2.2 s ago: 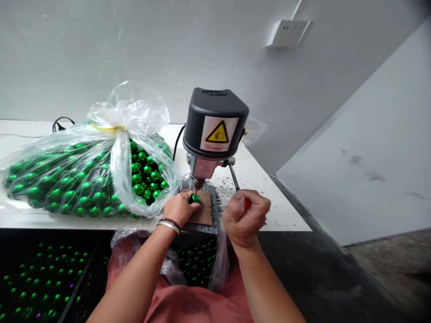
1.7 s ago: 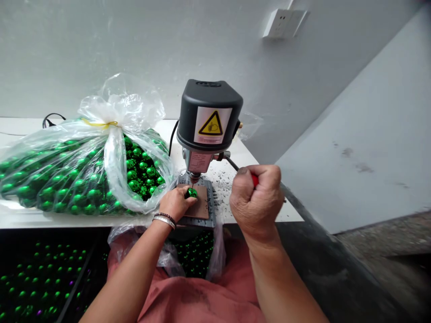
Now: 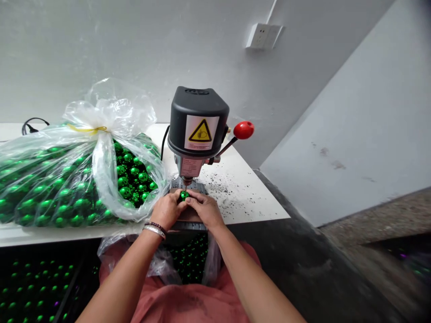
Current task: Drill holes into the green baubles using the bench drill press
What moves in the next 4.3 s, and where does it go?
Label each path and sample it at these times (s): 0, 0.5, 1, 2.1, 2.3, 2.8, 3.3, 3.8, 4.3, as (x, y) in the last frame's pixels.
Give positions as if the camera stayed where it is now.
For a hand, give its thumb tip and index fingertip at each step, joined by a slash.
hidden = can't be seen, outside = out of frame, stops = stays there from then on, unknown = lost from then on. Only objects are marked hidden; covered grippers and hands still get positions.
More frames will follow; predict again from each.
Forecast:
shiny green bauble: (183, 196) (183, 196) (182, 201) (211, 280) (206, 278) (197, 268) (188, 260) (187, 257) (192, 263)
left hand: (187, 201)/(184, 194) (186, 202)/(184, 196) (185, 206)/(181, 199) (220, 293)/(217, 288) (215, 290)/(213, 285) (204, 278)/(202, 262) (194, 270)/(188, 247) (193, 267)/(188, 244) (197, 277)/(195, 249)
right hand: (187, 199)/(185, 191) (186, 199)/(183, 192) (189, 203)/(188, 194) (228, 122)/(223, 132) (227, 121)/(225, 134) (227, 125)/(228, 135) (233, 125)/(229, 136) (206, 236)/(203, 234) (193, 271)/(187, 249)

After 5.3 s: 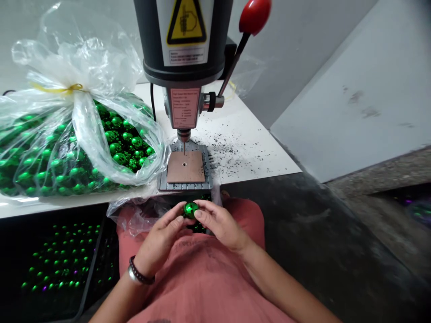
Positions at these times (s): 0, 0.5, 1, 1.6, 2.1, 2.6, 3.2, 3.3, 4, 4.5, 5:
drill press feed lever with red knob: (254, 16) (254, 16) (254, 16) (254, 16) (254, 16) (254, 16) (262, 39) (266, 60) (254, 116) (249, 128) (244, 139)
shiny green bauble: (191, 211) (191, 202) (186, 179) (183, 160) (185, 161) stops
left hand: (184, 216)/(186, 202) (193, 210)/(192, 194) unknown
right hand: (195, 212)/(189, 205) (190, 204)/(187, 197) (221, 185)/(214, 188) (227, 187)/(219, 190) (237, 173)/(228, 176) unknown

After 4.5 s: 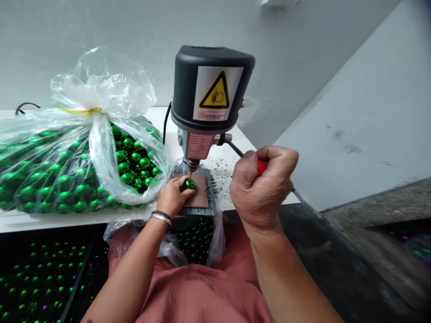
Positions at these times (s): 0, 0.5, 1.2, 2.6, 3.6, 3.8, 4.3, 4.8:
drill press feed lever with red knob: (258, 168) (252, 174) (274, 126) (272, 125) (273, 123) (274, 125) (275, 124) (274, 128)
shiny green bauble: (189, 185) (190, 185) (188, 202) hidden hidden hidden hidden hidden
shiny green bauble: hidden hidden hidden hidden (177, 184) (181, 183) (190, 183) (190, 183)
left hand: (192, 190)/(189, 178) (193, 190)/(190, 179) (188, 211)/(190, 194) (131, 179)/(128, 171) (184, 187)/(178, 177) (186, 187)/(181, 179) (194, 189)/(190, 176) (194, 187)/(188, 176)
right hand: (250, 155)/(252, 158) (240, 168)/(245, 168) (268, 108)/(266, 123) (260, 108)/(267, 123) (266, 106)/(265, 122) (267, 106)/(266, 123) (267, 108)/(268, 123) (267, 113)/(267, 127)

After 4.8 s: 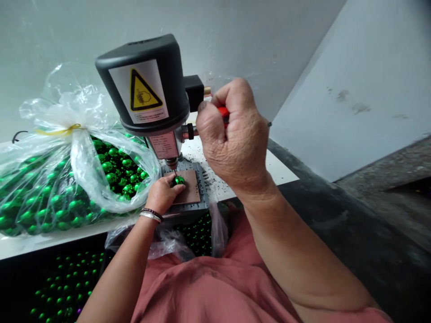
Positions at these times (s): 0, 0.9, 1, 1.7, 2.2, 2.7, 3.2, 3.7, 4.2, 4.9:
drill press feed lever with red knob: (222, 116) (218, 161) (218, 163) (219, 103) (222, 109) (221, 110) (222, 110) (214, 71) (218, 152) (214, 174)
shiny green bauble: hidden hidden hidden hidden (150, 217) (164, 189) (175, 183) (175, 182) (173, 182) (170, 183)
left hand: (183, 185)/(177, 175) (183, 186)/(180, 177) (183, 186)/(180, 179) (180, 192)/(177, 184) (153, 184)/(170, 195) (174, 189)/(167, 177) (182, 185)/(177, 175) stops
right hand: (206, 103)/(213, 116) (206, 154)/(209, 156) (206, 156)/(209, 156) (200, 92)/(209, 107) (203, 94)/(210, 110) (201, 95)/(212, 113) (203, 95)/(210, 111) (198, 60)/(211, 75) (208, 140)/(210, 147) (205, 166)/(208, 166)

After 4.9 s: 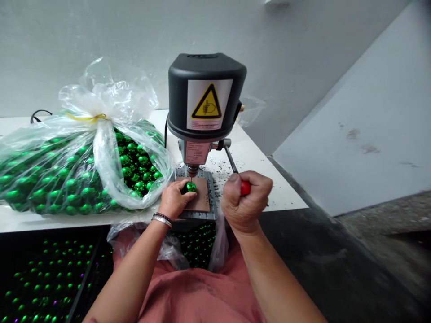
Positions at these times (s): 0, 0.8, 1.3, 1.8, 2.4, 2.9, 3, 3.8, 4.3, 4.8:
drill press feed lever with red knob: (244, 188) (271, 109) (273, 109) (273, 110) (274, 116) (274, 118) (274, 118) (275, 123) (259, 171) (252, 181)
shiny green bauble: (191, 188) (193, 277) (193, 277) (193, 277) hidden hidden hidden hidden hidden hidden
shiny green bauble: hidden hidden hidden (137, 171) (182, 195) (181, 189) (184, 188) (190, 186) stops
shiny green bauble: hidden hidden hidden (146, 189) (180, 214) hidden hidden hidden hidden hidden
left hand: (195, 192)/(192, 182) (172, 195)/(176, 184) (156, 192)/(158, 177) (156, 173)/(146, 161) (179, 188)/(185, 196) (187, 193)/(182, 186) (187, 192)/(183, 185) (195, 191)/(188, 180) (195, 192)/(189, 182) (195, 192)/(190, 184)
right hand: (234, 178)/(239, 179) (255, 92)/(259, 108) (254, 93)/(259, 111) (255, 94)/(257, 113) (261, 96)/(262, 118) (255, 103)/(266, 119) (256, 103)/(266, 120) (259, 107)/(265, 124) (249, 158)/(251, 165) (238, 172)/(244, 172)

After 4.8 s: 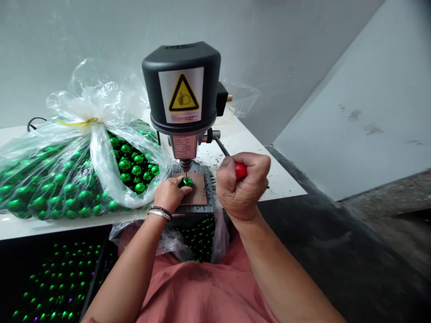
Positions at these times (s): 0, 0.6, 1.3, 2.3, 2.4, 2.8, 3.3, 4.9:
drill press feed lever with red knob: (239, 171) (253, 101) (254, 104) (245, 74) (246, 73) (247, 74) (250, 144) (255, 89)
shiny green bauble: hidden hidden (178, 197) (181, 181) (182, 179) (187, 182) (187, 183) hidden
left hand: (191, 187)/(187, 179) (189, 198)/(186, 188) (180, 194)/(181, 188) (184, 182)/(181, 176) (185, 181)/(182, 176) (190, 186)/(185, 175) (191, 187)/(187, 175) (197, 262)/(206, 256)
right hand: (225, 164)/(231, 163) (236, 86)/(246, 104) (233, 92)/(245, 106) (230, 61)/(243, 82) (231, 60)/(243, 82) (230, 59)/(244, 82) (238, 130)/(242, 141) (233, 77)/(252, 95)

